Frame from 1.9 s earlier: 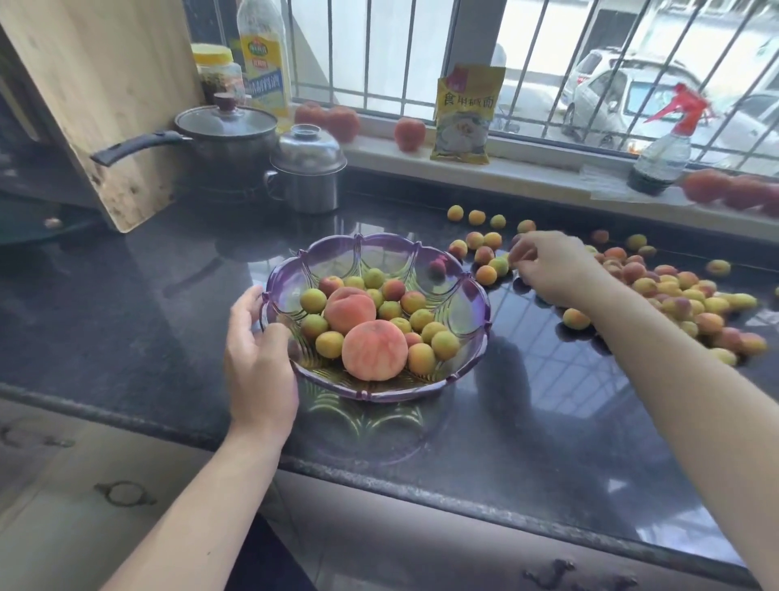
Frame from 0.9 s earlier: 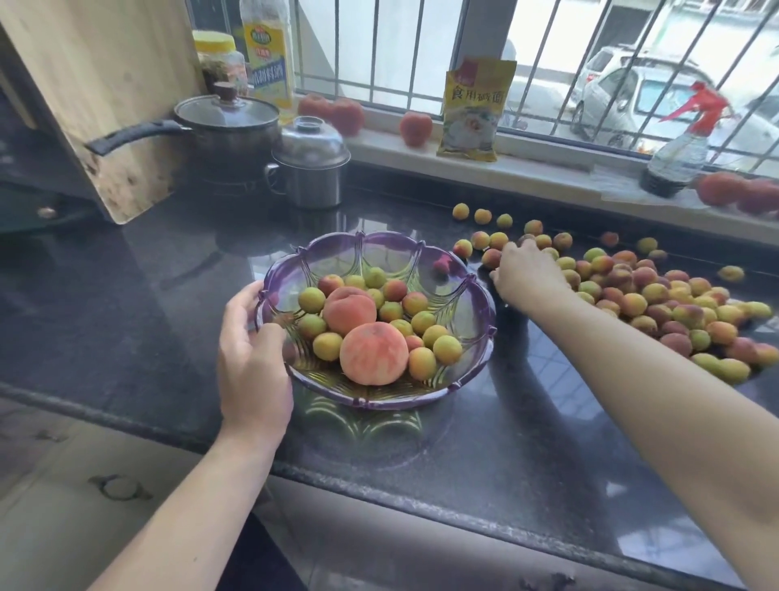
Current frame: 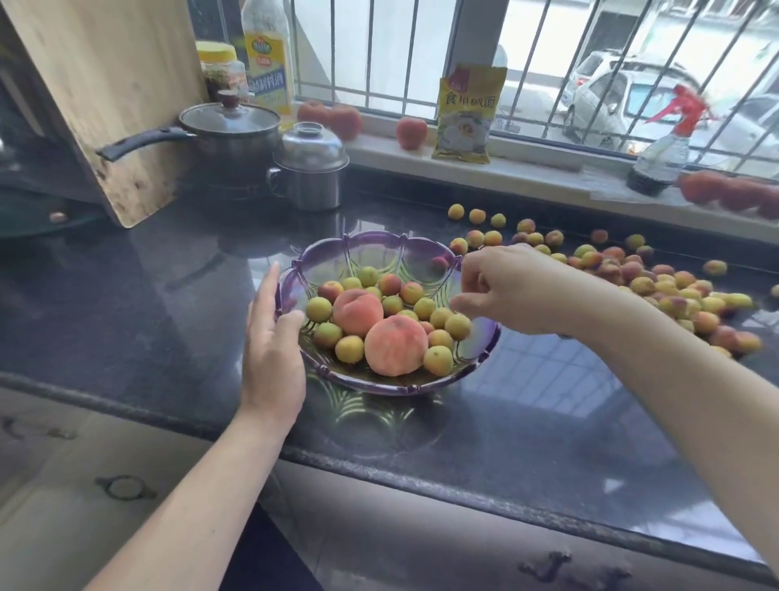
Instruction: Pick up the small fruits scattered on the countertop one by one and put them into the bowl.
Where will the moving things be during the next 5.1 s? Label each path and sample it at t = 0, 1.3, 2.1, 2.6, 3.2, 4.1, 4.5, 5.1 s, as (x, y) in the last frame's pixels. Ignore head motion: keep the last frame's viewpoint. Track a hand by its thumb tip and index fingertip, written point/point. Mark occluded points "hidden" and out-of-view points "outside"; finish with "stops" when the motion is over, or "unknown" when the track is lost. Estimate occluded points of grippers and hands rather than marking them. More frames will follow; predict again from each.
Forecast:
small red-yellow fruit: (459, 246) (459, 246) (439, 242) (447, 307) (470, 310) (463, 311) (464, 319) (456, 341)
left hand: (295, 309)/(284, 258) (273, 279)/(285, 251) (279, 286)/(291, 251) (284, 303)/(297, 252) (319, 344)/(318, 288) (289, 309)/(288, 263) stops
right hand: (448, 299)/(469, 302) (486, 250)/(477, 210) (433, 258)/(438, 247) (430, 322)/(439, 308) (456, 323)/(451, 305) (484, 241)/(465, 245) (473, 304)/(456, 304) (499, 270)/(503, 252)

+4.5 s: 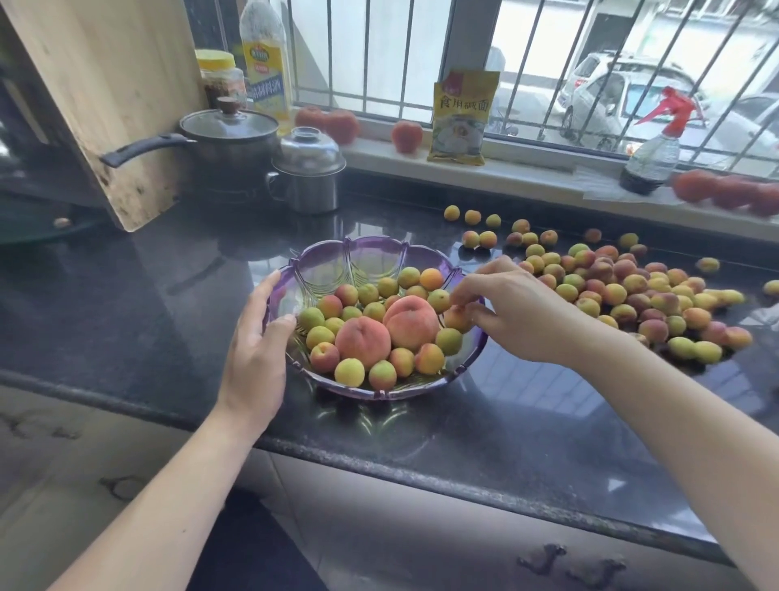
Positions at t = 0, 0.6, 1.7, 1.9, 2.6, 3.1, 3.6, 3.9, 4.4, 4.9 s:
purple glass bowl: (377, 318) (379, 321) (376, 321) (376, 320) (375, 320) (375, 321) (381, 319) (382, 320) (329, 313) (334, 300)
small red-yellow fruit: (458, 317) (450, 338) stops
small orange-red fruit: hidden hidden hidden hidden (458, 298) (386, 237) stops
small yellow-orange fruit: hidden hidden hidden hidden hidden hidden (471, 249) (453, 275) (365, 232) (365, 232)
small blushed yellow fruit: (470, 240) (470, 240) (470, 240) (470, 240) (470, 240) (470, 240) (470, 240) (470, 240) (470, 240) (462, 254)
left hand: (286, 308)/(284, 265) (284, 306)/(285, 267) (285, 310)/(286, 269) (283, 309)/(284, 269) (288, 311)/(283, 268) (287, 309)/(286, 268) (294, 306)/(292, 272) (288, 303)/(289, 271) (240, 340)/(248, 308) (247, 313)/(241, 272)
right hand: (466, 301)/(449, 302) (494, 269)/(497, 252) (504, 271)/(477, 267) (528, 280)/(516, 254) (458, 298)/(453, 292) (557, 314)/(554, 307) (460, 253)/(464, 239) (457, 249)/(450, 251) (480, 268)/(475, 242) (456, 250)/(458, 239)

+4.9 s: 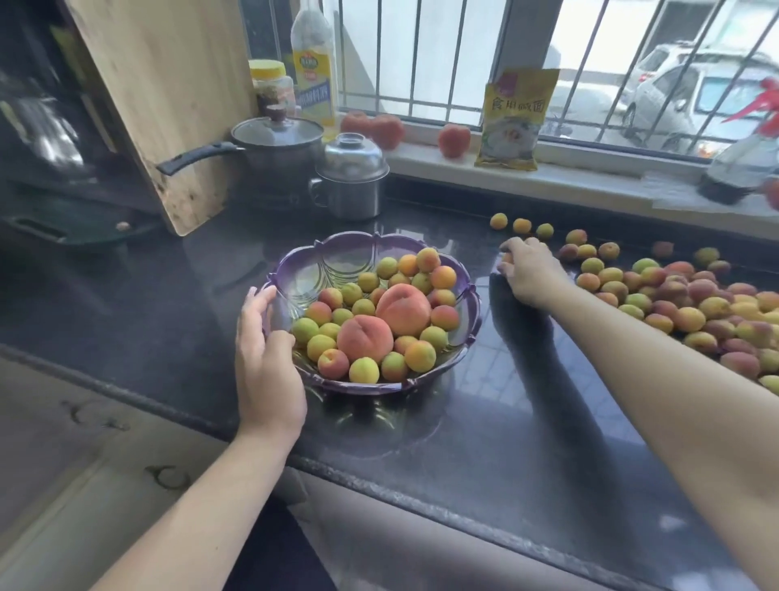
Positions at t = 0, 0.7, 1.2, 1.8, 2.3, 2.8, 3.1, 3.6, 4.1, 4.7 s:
purple glass bowl: (370, 312) (405, 317) (404, 326) (407, 327) (407, 320) (423, 318) stops
small blushed yellow fruit: (511, 266) (494, 300) (490, 277) stops
small golden fruit: (522, 227) hidden hidden (468, 211) (476, 261) stops
small red-yellow fruit: hidden hidden hidden hidden hidden hidden (554, 246) (504, 325) stops
small pink-orange fruit: hidden hidden hidden hidden hidden (536, 249) (536, 249) (536, 249) (536, 249) (550, 265)
left hand: (281, 326)/(277, 282) (290, 306)/(287, 276) (307, 276)/(333, 263) (310, 277)/(337, 269) (312, 280)/(338, 266) (330, 298)/(341, 264) stops
right hand: (501, 262)/(504, 250) (481, 293)/(471, 275) (509, 248)/(499, 222) (464, 212)/(467, 199) (535, 228)/(518, 223) (579, 295)/(567, 274) (546, 247)/(552, 239) (529, 285)/(525, 287) (542, 262)/(541, 236) (539, 263)/(539, 255)

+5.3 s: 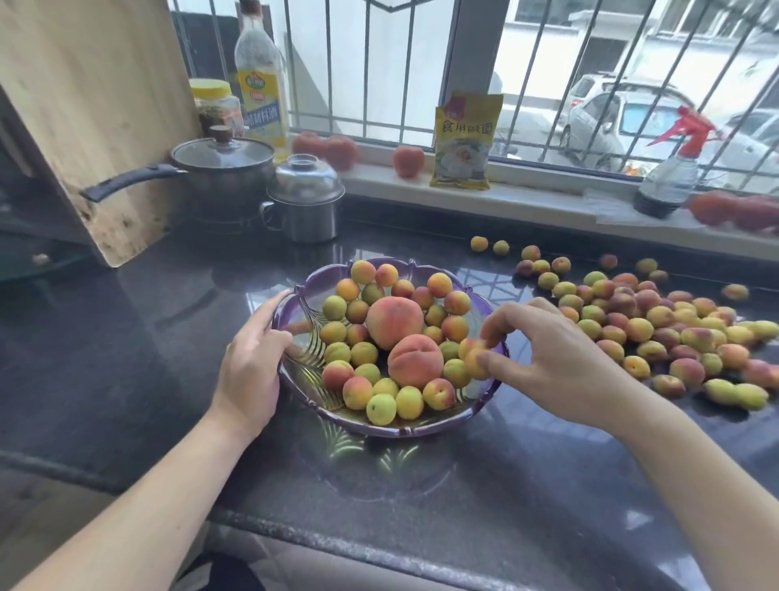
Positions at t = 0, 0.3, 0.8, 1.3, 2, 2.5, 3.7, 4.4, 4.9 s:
purple glass bowl: (389, 349) (390, 348) (391, 353) (392, 353) (389, 345) (389, 348) (433, 338) stops
small pink-orange fruit: (478, 362) (468, 378) (468, 378) (468, 378) (468, 378) (468, 378) hidden hidden hidden
small yellow fruit: (478, 244) (478, 244) (470, 243) (472, 267) (477, 328) hidden hidden hidden hidden
small yellow-red fruit: hidden hidden hidden hidden hidden hidden (604, 345) (504, 327) (504, 327)
left hand: (284, 334)/(300, 295) (284, 334)/(303, 297) (283, 335)/(304, 296) (281, 334)/(306, 297) (283, 334)/(298, 293) (296, 342)/(305, 289) (327, 315)/(332, 289) (333, 314)/(351, 290) (333, 319)/(357, 295)
right hand: (475, 353)/(481, 343) (493, 316)/(489, 315) (480, 266)/(472, 242) (465, 255)/(467, 244) (497, 270)/(497, 277) (477, 340)/(454, 340) (603, 349)/(620, 334) (611, 339)/(605, 324) (631, 371)/(636, 357)

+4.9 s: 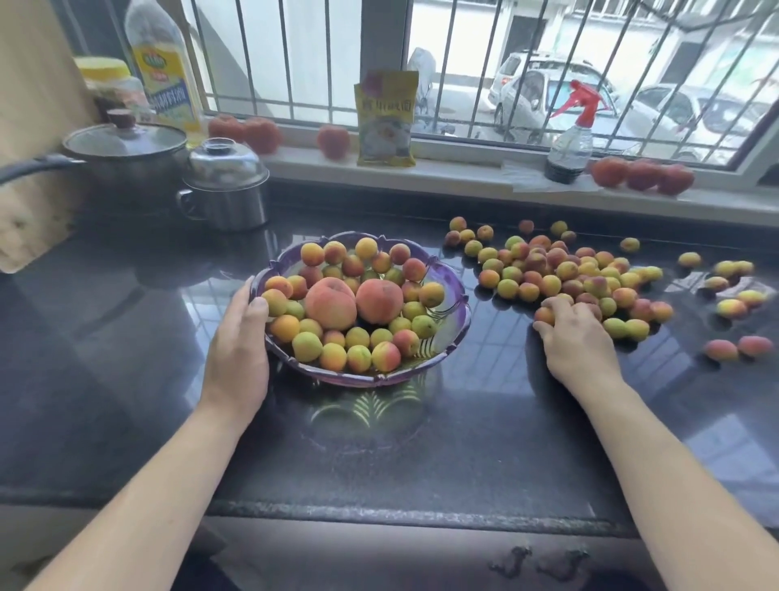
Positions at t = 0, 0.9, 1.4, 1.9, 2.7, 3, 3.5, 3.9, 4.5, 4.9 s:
purple glass bowl: (360, 310) (360, 309) (363, 308) (362, 309) (374, 316) stops
small reddish fruit: (544, 317) (428, 296) (439, 297) stops
small yellow-green fruit: (508, 289) (508, 289) (508, 289) (500, 287) (436, 342) stops
small orange fruit: hidden hidden hidden hidden hidden (525, 292) (517, 291) (454, 305) stops
left hand: (257, 299)/(282, 274) (257, 299)/(279, 272) (258, 304)/(275, 273) (261, 306)/(278, 275) (258, 301)/(269, 298) (257, 303)/(272, 295) (257, 302)/(270, 295) (257, 301)/(271, 296) (258, 303)/(273, 297) (260, 300)/(273, 291)
right hand: (542, 319)/(546, 307) (423, 309)/(414, 302) (524, 313)/(524, 291) (490, 286)/(501, 275) (455, 286)/(475, 285) (526, 306)/(534, 286) (515, 290)/(529, 284) (449, 304)/(456, 302) (471, 294)/(470, 271) (482, 272)/(492, 257)

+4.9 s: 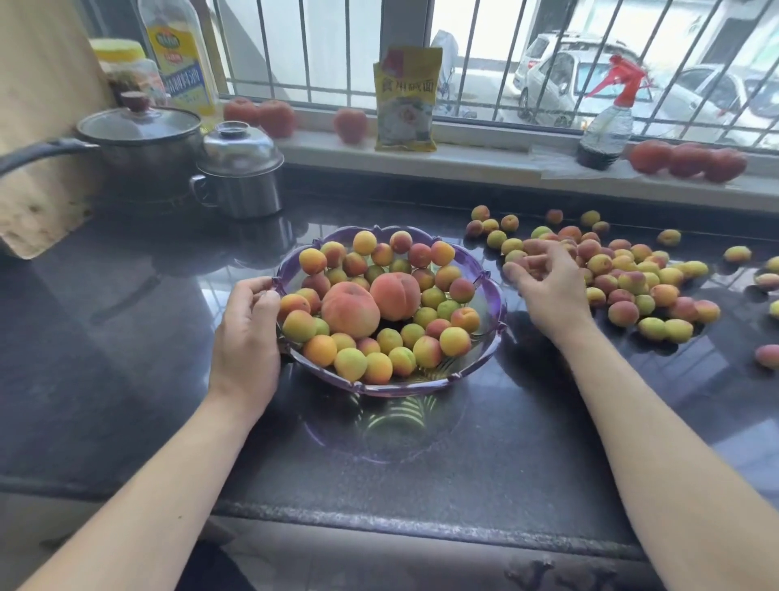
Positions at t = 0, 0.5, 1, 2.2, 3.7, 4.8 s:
purple glass bowl: (389, 311) (386, 308) (393, 298) stops
small red-orange fruit: (516, 261) (450, 248) stops
small green-red fruit: hidden hidden hidden (469, 306) (459, 318) (459, 318)
left hand: (269, 292)/(283, 281) (272, 301)/(282, 258) (255, 250)/(262, 235) (284, 262)/(289, 231) (280, 260)/(292, 236) (282, 262)/(291, 237)
right hand: (507, 264)/(518, 249) (551, 249)/(541, 246) (537, 281)/(536, 255) (462, 274)/(473, 276) (466, 275)/(476, 278) (461, 264)/(464, 255)

